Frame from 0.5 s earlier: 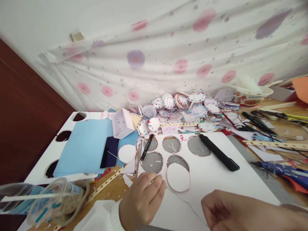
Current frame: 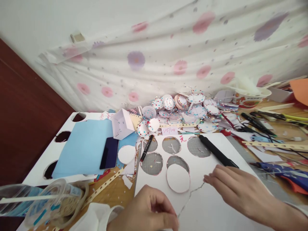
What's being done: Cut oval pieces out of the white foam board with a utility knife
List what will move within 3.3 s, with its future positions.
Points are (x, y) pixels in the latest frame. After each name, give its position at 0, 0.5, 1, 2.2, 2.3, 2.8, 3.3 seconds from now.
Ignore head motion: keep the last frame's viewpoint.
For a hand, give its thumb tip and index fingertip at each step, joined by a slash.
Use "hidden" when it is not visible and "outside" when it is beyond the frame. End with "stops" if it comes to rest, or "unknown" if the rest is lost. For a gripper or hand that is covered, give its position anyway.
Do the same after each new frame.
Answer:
thin silver wire: (191, 192) (174, 182) (176, 194) (179, 194) (179, 193) (183, 200) (183, 190)
left hand: (175, 219)/(170, 215) (152, 183)/(157, 176) (154, 182)/(158, 181) (164, 185)/(168, 193) (164, 184)/(167, 191) (169, 194)/(175, 191) (169, 192)/(175, 184)
right hand: (217, 182)/(208, 184) (195, 178)/(198, 190) (201, 214)/(212, 220) (207, 206)/(196, 214) (206, 204)/(196, 213) (189, 207)/outside (200, 199)/(193, 210)

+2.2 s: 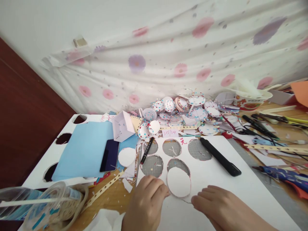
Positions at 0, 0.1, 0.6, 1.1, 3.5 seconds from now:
thin silver wire: (180, 199) (181, 198) (184, 205) (184, 195) (193, 217)
left hand: (164, 189)/(168, 197) (165, 188)/(168, 196) (170, 199)/(176, 196) (170, 197)/(176, 189) (186, 223)/(181, 225)
right hand: (209, 211)/(198, 220) (208, 210)/(198, 219) (190, 212)/outside (202, 205)/(194, 216) (223, 214)/(205, 216)

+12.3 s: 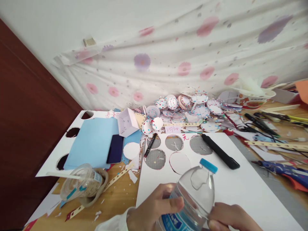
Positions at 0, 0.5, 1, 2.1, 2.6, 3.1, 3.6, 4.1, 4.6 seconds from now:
thin silver wire: (195, 201) (197, 212) hidden (182, 186) (179, 186) (184, 179) (183, 179) (175, 170) (184, 161)
clear water bottle with blue cap and label: (189, 204) (202, 215) hidden (172, 189) (172, 186) (173, 186) (173, 188) (169, 174) (180, 178)
left hand: (183, 200)/(191, 203) (187, 229)/(201, 224) outside (181, 204)/(174, 174) (181, 200)/(177, 172) (182, 201)/(179, 171) (182, 204)/(179, 172) (179, 182)/(171, 155) (181, 166)/(182, 155)

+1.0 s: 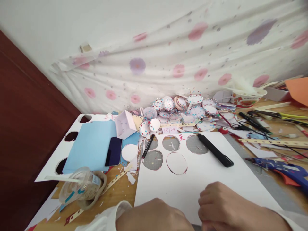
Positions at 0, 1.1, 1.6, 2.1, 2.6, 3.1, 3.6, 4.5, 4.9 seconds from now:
thin silver wire: hidden (179, 186) (175, 186) (180, 179) (179, 178) (170, 170) (178, 161) (182, 171) (181, 172)
clear water bottle with blue cap and label: hidden (169, 189) (169, 186) (169, 186) (170, 188) (165, 174) (173, 177) (179, 190) (177, 192)
left hand: outside (177, 204)/(171, 175) (177, 199)/(173, 172) (177, 201)/(175, 171) (178, 203)/(175, 172) (173, 181)/(166, 156) (174, 165)/(176, 155) (175, 164)/(181, 161) (169, 164)/(186, 176)
right hand: (197, 217)/(212, 229) (188, 194)/(195, 213) (197, 189)/(198, 195) (192, 191)/(188, 200) (184, 182)/(196, 196) (185, 169)/(193, 187) (186, 156)/(176, 145) (186, 158)/(176, 152) (183, 158)/(173, 154)

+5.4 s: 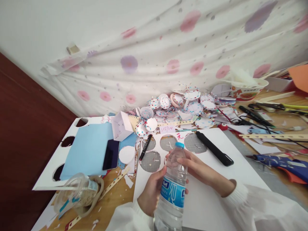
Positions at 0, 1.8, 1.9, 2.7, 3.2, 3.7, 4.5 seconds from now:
thin silver wire: (176, 172) (178, 166) (179, 165) (177, 168) (178, 169) (180, 186) (180, 176)
clear water bottle with blue cap and label: (173, 191) (180, 187) (180, 186) (176, 187) (176, 187) (179, 193) (179, 193)
left hand: (165, 165)/(182, 175) (171, 160)/(180, 161) (172, 161)/(178, 160) (170, 163)/(175, 161) (171, 168)/(176, 160) (171, 199)/(178, 167) (172, 172)/(179, 167)
right hand: (177, 159)/(169, 154) (179, 153)/(171, 152) (180, 153)/(171, 151) (176, 155)/(169, 151) (178, 161)/(170, 151) (187, 196)/(172, 167) (181, 163)/(171, 156)

